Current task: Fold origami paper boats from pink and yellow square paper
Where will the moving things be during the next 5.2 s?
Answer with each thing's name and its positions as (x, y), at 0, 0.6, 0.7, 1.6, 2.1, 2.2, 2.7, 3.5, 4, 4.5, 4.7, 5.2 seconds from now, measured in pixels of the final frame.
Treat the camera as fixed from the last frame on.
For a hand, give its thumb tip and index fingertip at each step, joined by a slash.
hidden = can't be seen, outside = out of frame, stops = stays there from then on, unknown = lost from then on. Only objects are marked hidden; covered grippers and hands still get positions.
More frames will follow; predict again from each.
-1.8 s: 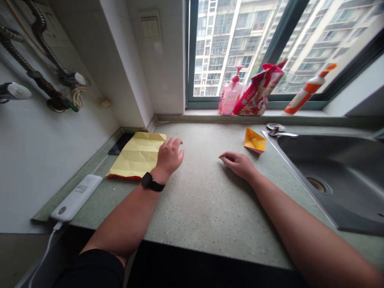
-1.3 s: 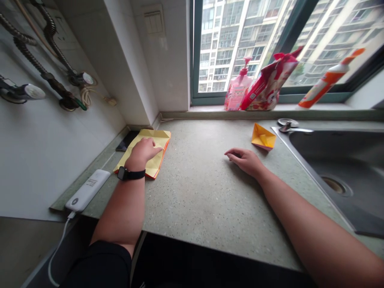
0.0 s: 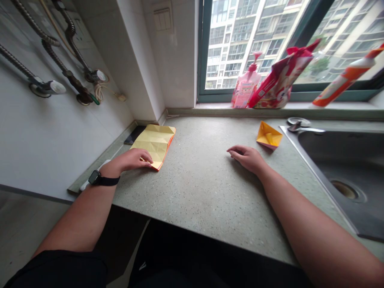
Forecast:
creased yellow paper sheet: (152, 145) (154, 144) (154, 144) (188, 159) (209, 167) (211, 167) (218, 172) (205, 163) (203, 162) (207, 160) (210, 161) (208, 167)
right hand: (230, 153)/(227, 154) (230, 153)/(227, 154) (230, 153)/(227, 154) (235, 142)/(229, 140) (230, 154)/(230, 139) (234, 150)/(234, 138) (210, 162)/(202, 152) (210, 153)/(210, 143) (217, 141)/(216, 133) (208, 156)/(207, 145) (209, 154)/(209, 143) (209, 153)/(209, 143)

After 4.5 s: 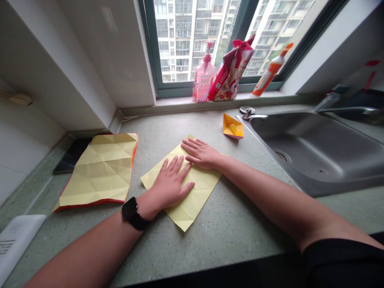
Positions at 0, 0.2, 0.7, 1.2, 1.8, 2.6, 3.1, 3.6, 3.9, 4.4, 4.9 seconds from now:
creased yellow paper sheet: (187, 176) (188, 174) (185, 174) (186, 171) (188, 173) (188, 177) (187, 176) (187, 162) (187, 162) (185, 168) (185, 184)
left hand: (194, 183)/(191, 165) (193, 183)/(190, 163) (174, 179)/(167, 159) (195, 200)/(196, 176) (200, 226)/(206, 198) (177, 235)/(194, 198) (187, 229)/(186, 221) (173, 187)/(173, 189) (172, 189)/(169, 170) (159, 170)/(155, 175) (160, 174)/(164, 164)
right hand: (183, 160)/(179, 147) (183, 158)/(180, 145) (183, 157)/(180, 144) (184, 155)/(180, 144) (190, 144)/(188, 145) (216, 126)/(215, 137) (215, 128)/(211, 141) (179, 195)/(173, 185) (190, 176)/(190, 180) (211, 158)/(203, 162) (202, 167)/(210, 170)

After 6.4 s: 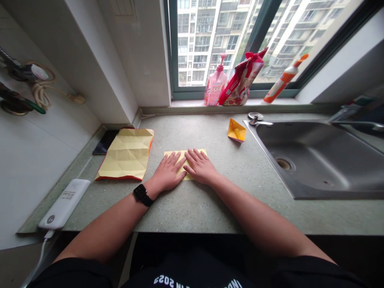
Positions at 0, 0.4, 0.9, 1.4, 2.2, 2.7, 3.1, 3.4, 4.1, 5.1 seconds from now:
left hand: (184, 172)/(185, 158) (180, 169)/(176, 154) (183, 180)/(188, 180) (173, 181)/(178, 184) (186, 176)/(188, 160) (185, 180)/(187, 161) (180, 180)/(180, 158) (171, 181)/(171, 158) (181, 185)/(184, 166) (183, 176)/(184, 171)
right hand: (182, 167)/(184, 154) (182, 167)/(185, 154) (187, 167)/(185, 155) (190, 179)/(185, 161) (189, 180)/(185, 161) (189, 180)/(187, 158) (201, 179)/(199, 153) (204, 180)/(199, 154) (199, 165)/(194, 157) (197, 166)/(193, 166)

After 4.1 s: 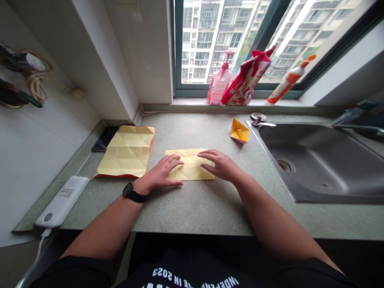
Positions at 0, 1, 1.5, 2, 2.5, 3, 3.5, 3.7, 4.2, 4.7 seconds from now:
creased yellow paper sheet: (190, 164) (187, 158) (187, 156) (191, 158) (193, 155) (190, 157) (189, 165) (189, 165) (189, 162) (188, 159)
left hand: (181, 184)/(185, 166) (184, 176)/(185, 170) (177, 163)/(179, 165) (174, 163)/(174, 167) (180, 167)/(178, 171) (177, 164)/(176, 165) (174, 172)/(181, 173) (175, 174)/(181, 176) (178, 169)/(177, 162) (178, 164)/(180, 153)
right hand: (201, 165)/(195, 157) (198, 166)/(194, 165) (203, 162)/(199, 152) (209, 154)/(202, 155) (209, 155)/(201, 157) (202, 166)/(200, 163) (207, 171)/(197, 172) (207, 172)/(197, 172) (203, 167)/(203, 168) (202, 163)/(200, 149)

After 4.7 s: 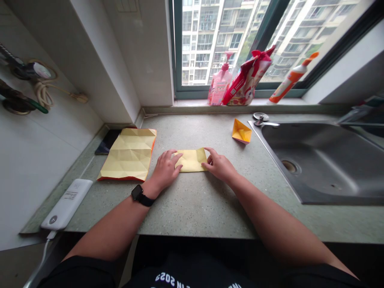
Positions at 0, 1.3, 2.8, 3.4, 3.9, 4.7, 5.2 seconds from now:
left hand: (180, 166)/(182, 155) (187, 168)/(189, 156) (188, 174)/(195, 174) (182, 176)/(182, 179) (182, 175)/(181, 180) (184, 166)/(188, 157) (186, 171)/(189, 158)
right hand: (204, 164)/(202, 151) (188, 192)/(186, 170) (199, 176)/(197, 177) (195, 179)/(191, 177) (195, 178)/(190, 177) (206, 167)/(209, 173) (185, 170)/(181, 157)

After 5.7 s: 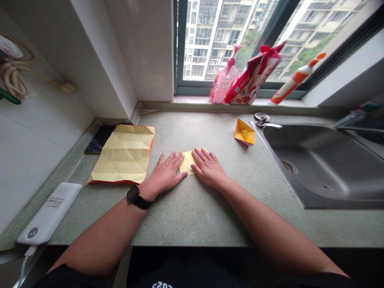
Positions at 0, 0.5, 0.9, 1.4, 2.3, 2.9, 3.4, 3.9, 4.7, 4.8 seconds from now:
creased yellow paper sheet: (190, 162) (192, 161) (194, 160) (192, 162) (181, 156) (188, 160) (191, 162) (189, 161) stops
left hand: (186, 173)/(186, 157) (184, 174)/(180, 154) (183, 172)/(176, 151) (179, 161)/(177, 161) (186, 169)/(185, 172) (186, 178)/(189, 174) (188, 182)/(192, 183) (185, 179)/(193, 172) (189, 178)/(197, 175) (189, 178)/(197, 174)
right hand: (191, 165)/(191, 153) (198, 159)/(202, 148) (203, 159)/(206, 147) (198, 169)/(196, 159) (201, 165)/(200, 150) (206, 172)/(198, 175) (209, 172)/(204, 176) (203, 165)/(199, 157) (204, 160)/(198, 157) (202, 166)/(197, 164)

